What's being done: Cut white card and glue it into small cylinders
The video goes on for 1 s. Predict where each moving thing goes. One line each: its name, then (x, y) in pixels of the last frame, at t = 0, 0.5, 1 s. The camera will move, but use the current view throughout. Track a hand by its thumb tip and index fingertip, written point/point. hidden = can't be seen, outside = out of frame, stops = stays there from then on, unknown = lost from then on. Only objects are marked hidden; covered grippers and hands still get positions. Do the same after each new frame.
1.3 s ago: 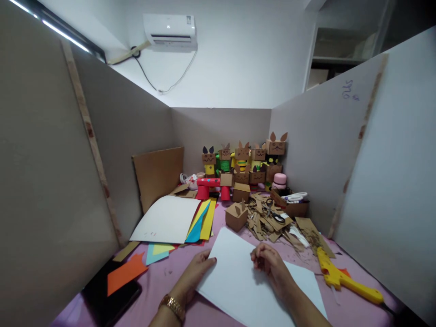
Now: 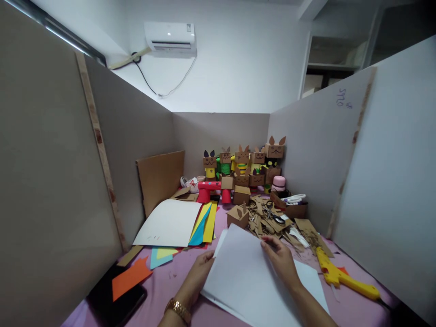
glossy white card sheet: (253, 280) (281, 258) (269, 268)
stack of white card: (217, 272) (205, 244) (171, 233)
left hand: (224, 256)/(227, 255) (171, 245)/(170, 238) (146, 250)/(145, 241)
right hand: (262, 241)/(262, 240) (298, 229)/(299, 231) (285, 241)/(288, 243)

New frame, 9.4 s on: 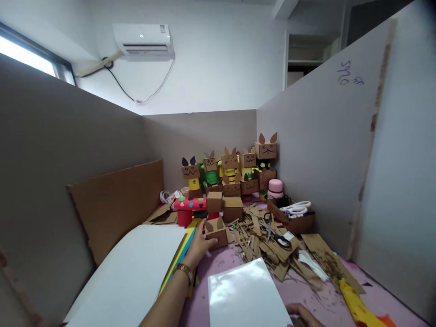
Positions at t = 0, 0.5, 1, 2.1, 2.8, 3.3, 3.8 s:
glossy white card sheet: (247, 304) (247, 304) (251, 324) outside (257, 324) (258, 325) (254, 320)
left hand: (218, 240)/(209, 218) (211, 237)/(204, 217) (211, 247)/(201, 227) outside outside/(221, 296) (236, 303)/(236, 281) (228, 297)/(221, 293)

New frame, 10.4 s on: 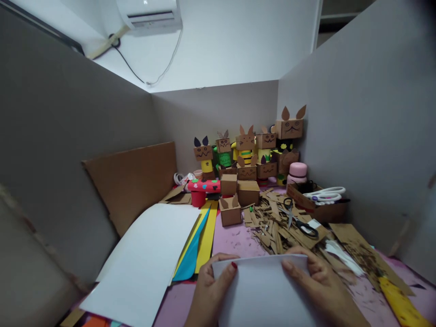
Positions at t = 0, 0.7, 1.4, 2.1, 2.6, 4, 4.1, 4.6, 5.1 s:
glossy white card sheet: (266, 292) (261, 292) (262, 283) (266, 314) (265, 312) (260, 298) (260, 299) outside outside
left hand: (237, 263)/(234, 265) (233, 260)/(236, 263) (234, 253)/(230, 267) (235, 276)/(239, 282) (243, 271)/(240, 286) (234, 261)/(236, 265) (234, 260)/(235, 265) (239, 317)/(234, 323) outside
right hand: (281, 260)/(285, 270) (280, 257)/(280, 254) (291, 246)/(294, 268) (270, 261)/(287, 278) (273, 249)/(263, 265) (284, 254)/(280, 269) (282, 254)/(282, 269) (293, 305)/(301, 323) (296, 307)/(292, 316)

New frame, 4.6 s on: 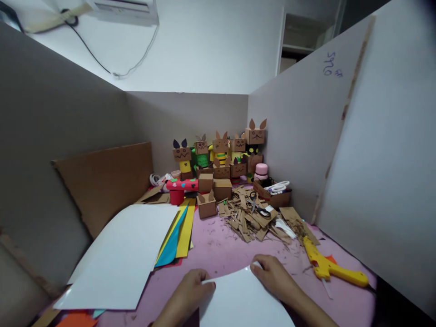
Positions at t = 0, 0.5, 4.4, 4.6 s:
glossy white card sheet: (242, 302) (249, 310) (233, 288) hidden
left hand: (213, 284)/(209, 288) (236, 304)/(241, 309) (221, 306)/(227, 281) unknown
right hand: (251, 266)/(256, 276) (253, 268)/(251, 276) (265, 235)/(260, 223) (265, 213)/(264, 209)

